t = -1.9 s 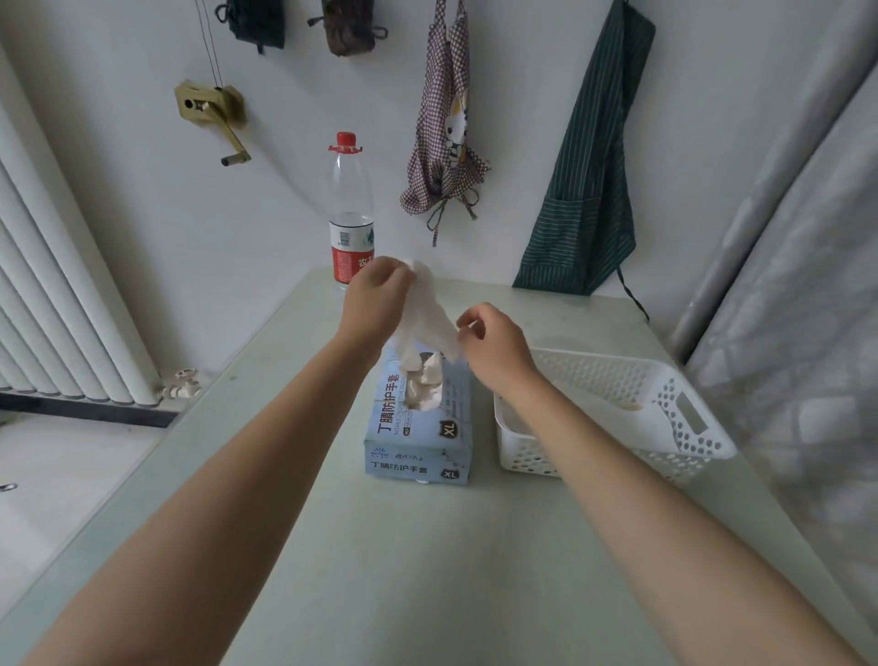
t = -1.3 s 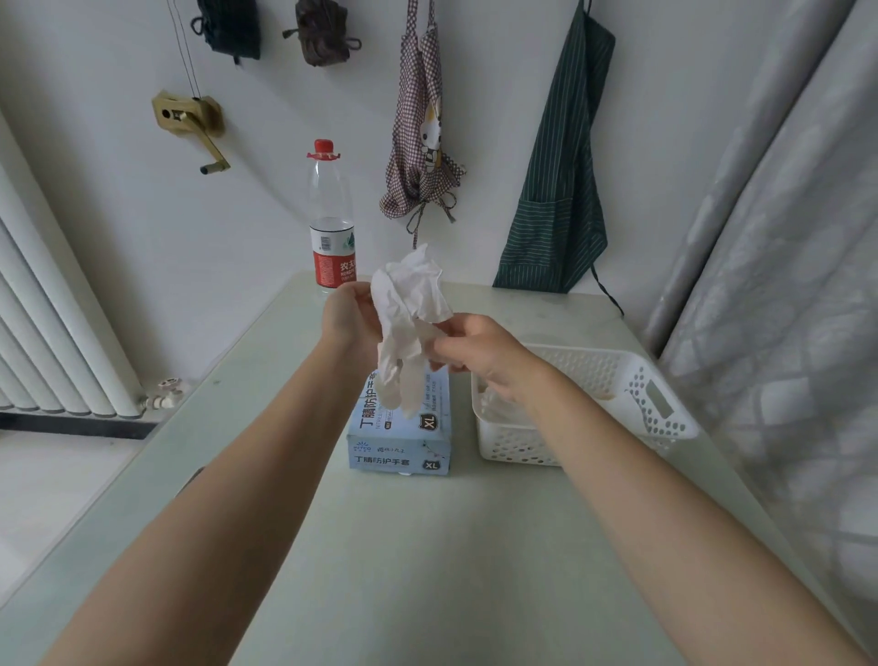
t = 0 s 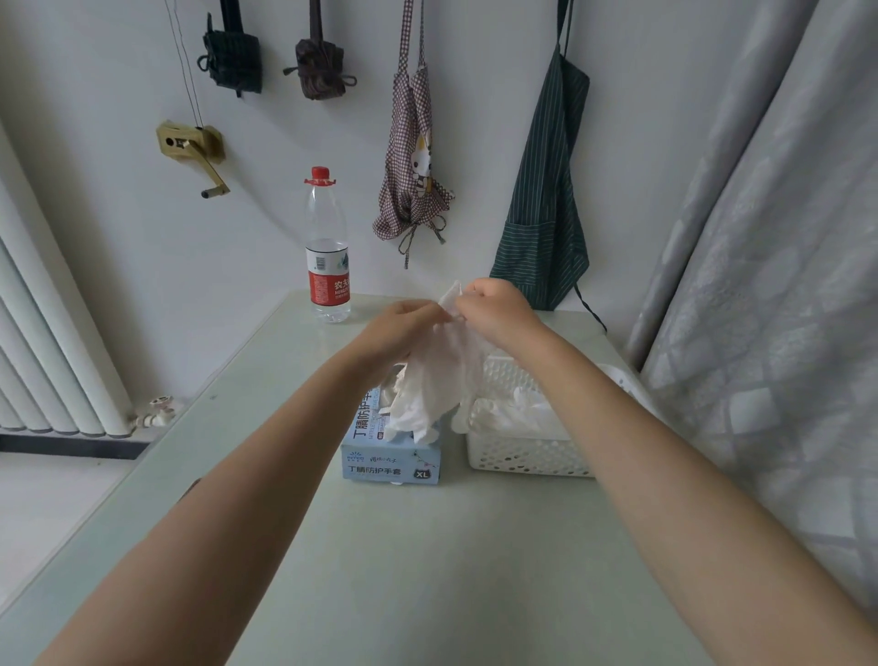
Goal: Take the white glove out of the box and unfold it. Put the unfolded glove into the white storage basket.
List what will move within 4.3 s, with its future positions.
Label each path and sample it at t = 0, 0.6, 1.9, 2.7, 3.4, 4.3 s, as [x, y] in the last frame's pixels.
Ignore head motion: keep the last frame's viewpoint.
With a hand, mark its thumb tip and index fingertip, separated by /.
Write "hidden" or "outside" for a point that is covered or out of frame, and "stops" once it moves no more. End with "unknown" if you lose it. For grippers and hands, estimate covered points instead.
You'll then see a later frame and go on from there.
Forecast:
white disposable glove: [436, 364] [456, 361] [571, 403] [597, 408] [484, 407] [484, 407]
left hand: [447, 319]/[454, 328] [422, 346]/[431, 345] [531, 404]/[529, 397] [543, 431]/[519, 432] [523, 385]/[524, 391] [381, 378]/[383, 376]
right hand: [462, 306]/[474, 306] [494, 281]/[502, 305] [587, 375]/[595, 376] [621, 397]/[613, 373] [614, 383]/[606, 363] [408, 368]/[397, 372]

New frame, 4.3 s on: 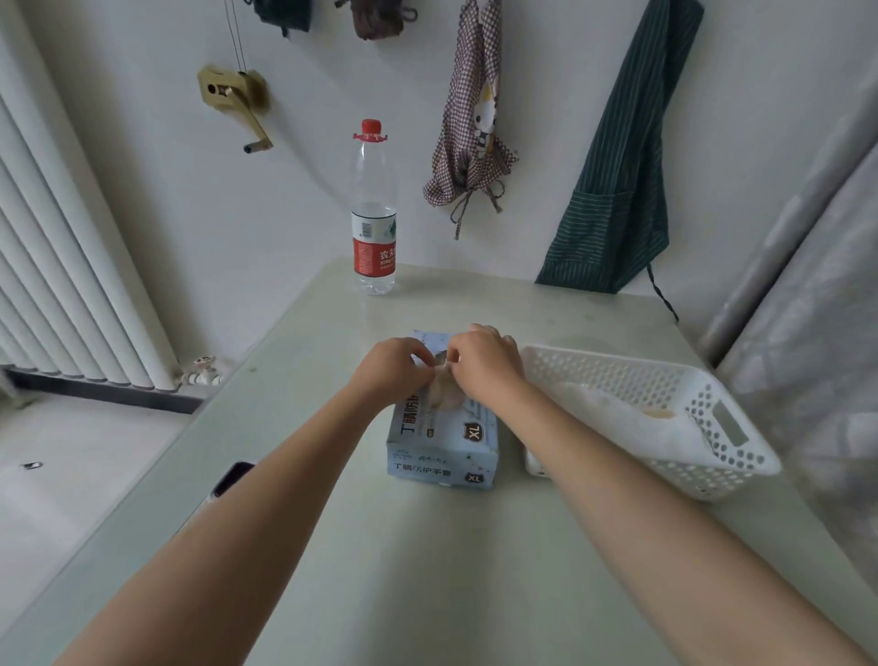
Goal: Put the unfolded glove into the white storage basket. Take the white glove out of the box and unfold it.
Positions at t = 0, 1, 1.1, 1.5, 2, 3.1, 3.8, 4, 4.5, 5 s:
white disposable glove: [443, 380] [475, 323] [484, 328] [461, 317] [444, 327] [506, 347] [519, 337] [524, 334] [587, 395] [609, 416]
left hand: [431, 366]/[434, 364] [463, 331]/[461, 314] [479, 318]/[472, 317] [441, 307]/[458, 304] [421, 335]/[443, 312] [437, 352]/[448, 350] [489, 343]/[484, 353] [492, 316]/[486, 322] [567, 358]/[569, 353] [594, 427]/[590, 408]
right hand: [462, 357]/[449, 360] [493, 274]/[490, 289] [497, 270]/[493, 287] [484, 285]/[479, 308] [465, 350]/[472, 317] [558, 280]/[590, 285] [578, 276]/[577, 290] [589, 288]/[593, 293] [674, 380]/[679, 388] [709, 398]/[702, 385]

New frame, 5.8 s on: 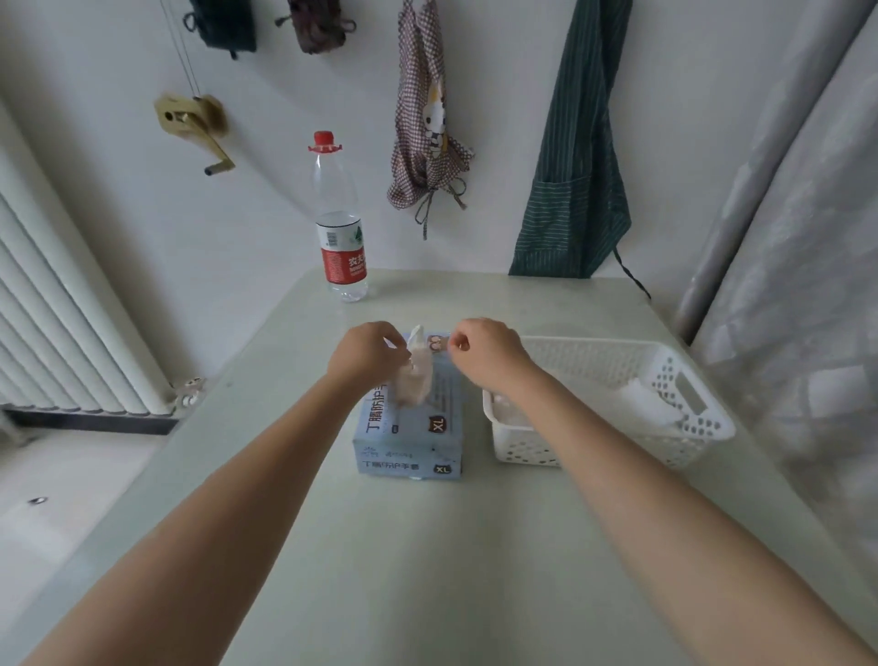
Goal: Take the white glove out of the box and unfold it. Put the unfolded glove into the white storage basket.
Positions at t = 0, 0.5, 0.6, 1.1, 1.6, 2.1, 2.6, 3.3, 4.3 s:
white disposable glove: [416, 360] [416, 359] [414, 358] [422, 338] [409, 350] [404, 358] [410, 339] [439, 351] [554, 378]
left hand: [403, 350]/[403, 348] [402, 363]/[402, 358] [400, 362]/[401, 355] [406, 333]/[410, 346] [386, 334]/[395, 340] [365, 331]/[383, 331] [380, 341]/[377, 340] [379, 338]/[411, 325] [518, 336]/[516, 343]
right hand: [455, 343]/[453, 350] [433, 349]/[434, 360] [423, 335]/[440, 352] [443, 250]/[429, 299] [435, 325]/[431, 330] [400, 335]/[414, 314] [435, 304]/[436, 321] [463, 261]/[480, 278] [636, 347]/[636, 360]

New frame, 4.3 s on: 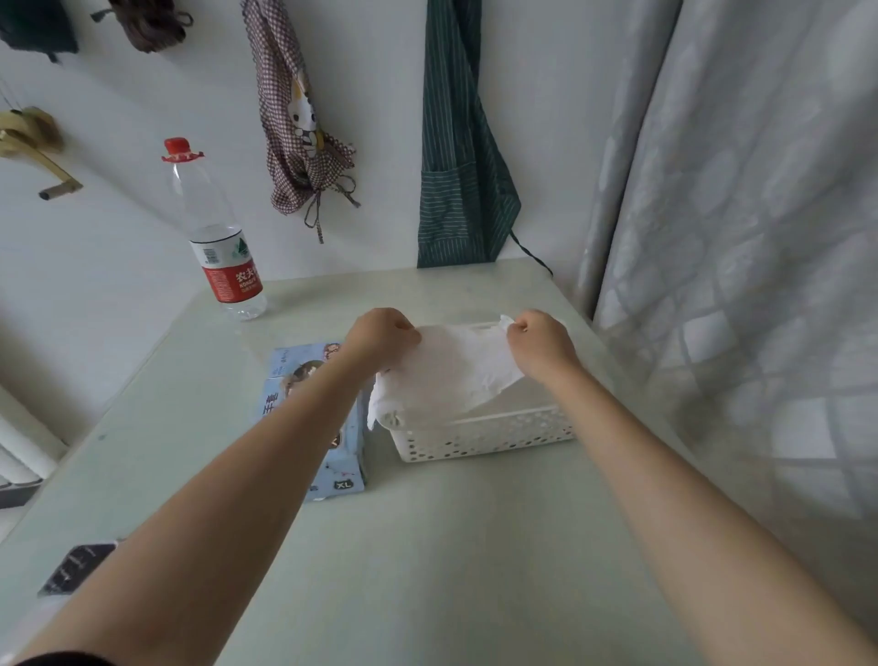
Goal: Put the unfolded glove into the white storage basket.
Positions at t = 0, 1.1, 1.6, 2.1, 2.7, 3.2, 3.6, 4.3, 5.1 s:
white disposable glove: [446, 371] [499, 388] stops
white disposable glove: hidden hidden hidden [116, 400] [137, 370] [145, 377] [150, 375] [180, 381] [137, 405]
left hand: [410, 333]/[411, 340] [309, 346]/[308, 348] [278, 380]/[279, 377] [262, 365]/[270, 361] [257, 306]/[266, 315] [258, 317]/[255, 323] [237, 312]/[234, 319] [285, 325]/[293, 332] [272, 341]/[269, 344]
right hand: [523, 327]/[522, 340] [382, 333]/[383, 341] [295, 389]/[291, 392] [289, 296]/[287, 299] [316, 301]/[319, 284] [255, 356]/[308, 317] [316, 291]/[313, 301] [330, 261]/[342, 277] [307, 275]/[318, 289]

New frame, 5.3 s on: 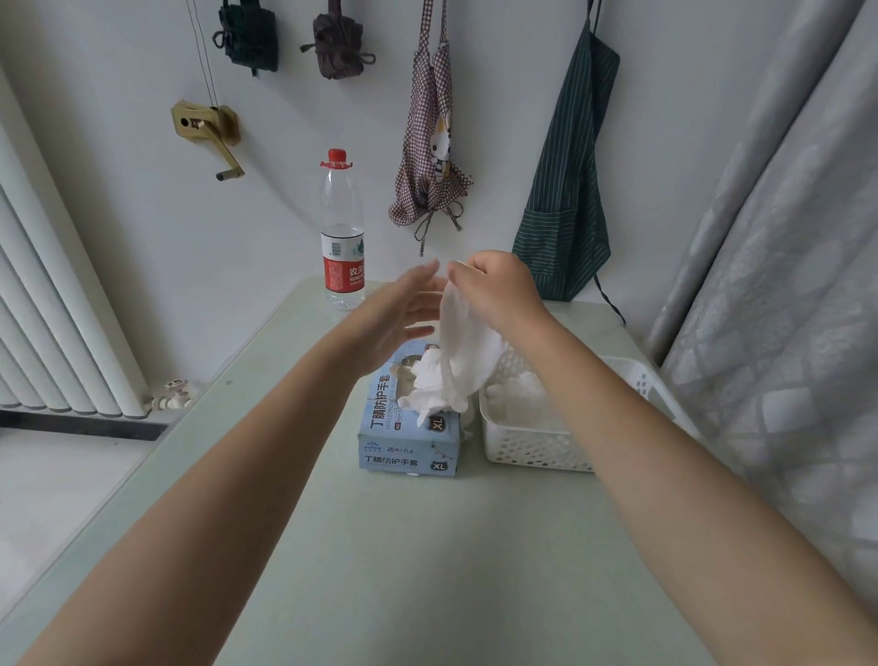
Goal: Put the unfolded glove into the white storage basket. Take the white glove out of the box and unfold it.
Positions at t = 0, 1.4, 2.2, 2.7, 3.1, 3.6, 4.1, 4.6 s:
white disposable glove: [465, 343] [564, 373] [618, 405] [611, 405] [574, 404] stops
white disposable glove: [434, 384] [434, 384] [434, 384] [434, 384] [434, 384] [442, 379] [419, 377] [405, 361]
left hand: [442, 270]/[459, 297] [501, 336]/[500, 326] [540, 402]/[551, 401] [528, 412]/[525, 407] [476, 352]/[474, 355] [431, 371]/[426, 372] [427, 359]/[422, 355] [369, 306]/[372, 315]
right hand: [453, 267]/[472, 291] [592, 353]/[587, 359] [650, 392]/[632, 383] [649, 391]/[634, 381] [540, 351]/[538, 360] [461, 391]/[451, 370] [440, 373]/[441, 363] [432, 383]/[438, 384]

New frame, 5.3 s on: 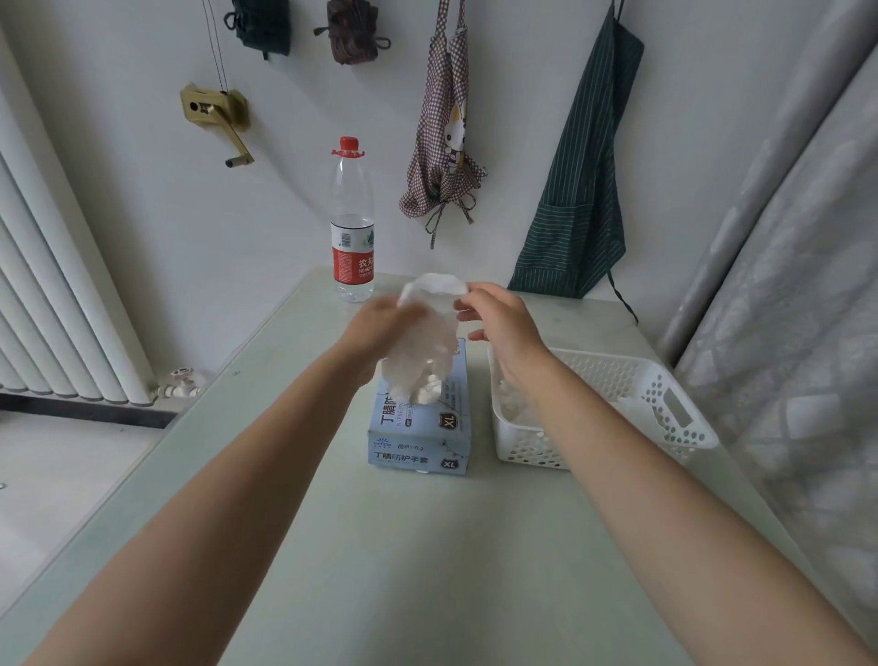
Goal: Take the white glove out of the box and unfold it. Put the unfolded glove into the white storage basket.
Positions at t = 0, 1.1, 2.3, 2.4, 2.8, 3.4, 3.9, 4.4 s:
white disposable glove: [423, 336] [487, 350] [560, 369] [573, 381] [617, 403] [630, 407] [576, 402] [576, 402]
left hand: [422, 308]/[429, 317] [488, 298]/[474, 315] [514, 332]/[508, 339] [529, 344]/[524, 350] [533, 387]/[544, 370] [560, 430]/[565, 406] [467, 331]/[482, 334] [402, 362]/[397, 364]
right hand: [464, 294]/[451, 296] [482, 251]/[489, 270] [593, 357]/[577, 359] [606, 366]/[587, 369] [642, 379]/[652, 381] [670, 391]/[666, 366] [564, 340]/[563, 336] [419, 388]/[424, 393]

